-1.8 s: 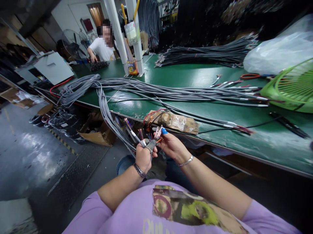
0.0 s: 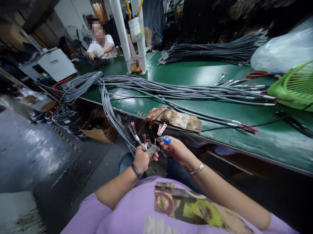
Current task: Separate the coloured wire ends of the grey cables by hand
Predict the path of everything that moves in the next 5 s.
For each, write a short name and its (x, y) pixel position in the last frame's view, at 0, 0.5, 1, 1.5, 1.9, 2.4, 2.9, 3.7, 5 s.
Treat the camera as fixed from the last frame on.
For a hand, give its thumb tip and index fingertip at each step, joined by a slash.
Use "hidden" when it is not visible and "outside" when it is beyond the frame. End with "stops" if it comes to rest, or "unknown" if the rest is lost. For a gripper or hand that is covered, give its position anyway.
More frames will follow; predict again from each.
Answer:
left hand: (158, 145)/(156, 151) (156, 144)/(155, 150) (156, 141)/(156, 145) (160, 137)/(159, 143) (160, 141)/(159, 146) (159, 139)/(158, 144) (160, 138)/(158, 144) (157, 138)/(157, 143) (155, 135)/(154, 139)
right hand: (163, 138)/(161, 142) (157, 142)/(159, 145) (167, 125)/(162, 132) (165, 123)/(159, 129) (168, 123)/(161, 131) (163, 125)/(160, 131) stops

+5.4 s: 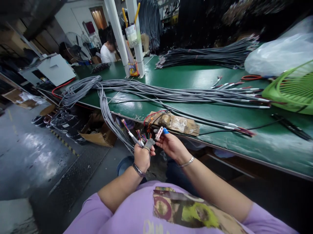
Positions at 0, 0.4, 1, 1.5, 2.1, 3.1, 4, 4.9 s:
bunch of grey cables with coloured wire ends: (110, 121) (110, 120) (110, 121) (109, 123) (108, 130) (107, 135) (107, 128) (110, 125)
left hand: (153, 138)/(151, 144) (155, 138)/(152, 143) (155, 140)/(153, 145) (147, 143)/(155, 147) (159, 158)/(160, 159) (165, 174)/(165, 158) (150, 159)/(156, 165) (160, 159)/(156, 163)
right hand: (161, 129)/(159, 132) (163, 127)/(159, 134) (165, 126)/(159, 132) (167, 135)/(165, 140) (157, 164)/(156, 156) (162, 172)/(162, 172) (165, 158)/(163, 161) (152, 155)/(156, 156)

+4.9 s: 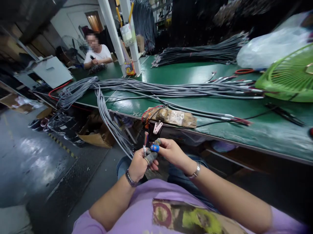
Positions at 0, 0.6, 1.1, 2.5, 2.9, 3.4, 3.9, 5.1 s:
left hand: (158, 152)/(155, 157) (150, 148)/(149, 152) (153, 150)/(152, 156) (154, 152)/(150, 157) (151, 149)/(149, 155) (148, 147)/(146, 151) (156, 140)/(153, 143) (153, 141)/(151, 146)
right hand: (151, 148)/(155, 150) (154, 145)/(154, 147) (154, 143)/(156, 146) (150, 148)/(154, 151) (152, 149)/(154, 151) (161, 138)/(159, 145) (160, 122)/(155, 129) (161, 122)/(156, 128)

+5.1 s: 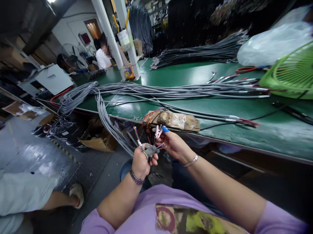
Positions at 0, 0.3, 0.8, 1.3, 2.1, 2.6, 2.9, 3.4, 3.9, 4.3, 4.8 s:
right hand: (162, 127)/(157, 133) (163, 125)/(156, 132) (163, 124)/(157, 131) (163, 127)/(158, 134) (166, 124)/(158, 131) (161, 127)/(157, 133) (161, 127)/(158, 134) (161, 127)/(158, 132) (162, 126)/(156, 133) (161, 125)/(157, 131) (167, 131)/(157, 138)

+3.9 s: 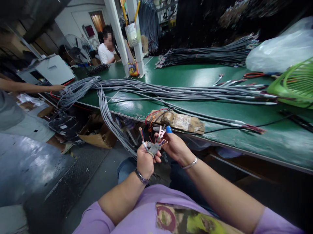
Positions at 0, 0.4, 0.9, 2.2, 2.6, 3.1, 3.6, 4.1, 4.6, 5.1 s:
left hand: (158, 144)/(156, 149) (159, 143)/(157, 149) (157, 146)/(156, 151) (156, 146)/(155, 152) (157, 140)/(157, 147) (157, 143)/(157, 150) (163, 154)/(159, 159) (155, 147)/(154, 153) (159, 143)/(159, 149) (160, 142)/(159, 149)
right hand: (165, 126)/(159, 132) (165, 124)/(160, 131) (171, 131)/(160, 137) (167, 129)/(162, 136) (168, 125)/(159, 132) (171, 125)/(162, 133) (160, 149)/(161, 151) (160, 147)/(162, 151) (167, 127)/(162, 135) (167, 124)/(161, 133)

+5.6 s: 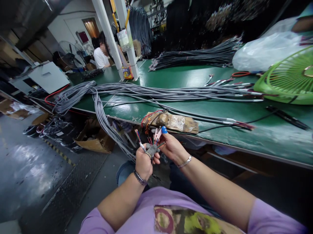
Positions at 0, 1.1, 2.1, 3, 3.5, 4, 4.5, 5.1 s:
left hand: (156, 144)/(155, 151) (156, 151)/(155, 156) (152, 147)/(153, 153) (155, 144)/(154, 150) (160, 154)/(158, 161) (155, 147)/(153, 153) (157, 144)/(156, 149) (156, 148)/(155, 153)
right hand: (163, 126)/(158, 135) (161, 147)/(158, 148) (165, 135)/(162, 144) (164, 126)/(157, 135) (157, 150)/(160, 153) (164, 129)/(159, 138) (163, 126)/(156, 136) (164, 126)/(158, 135)

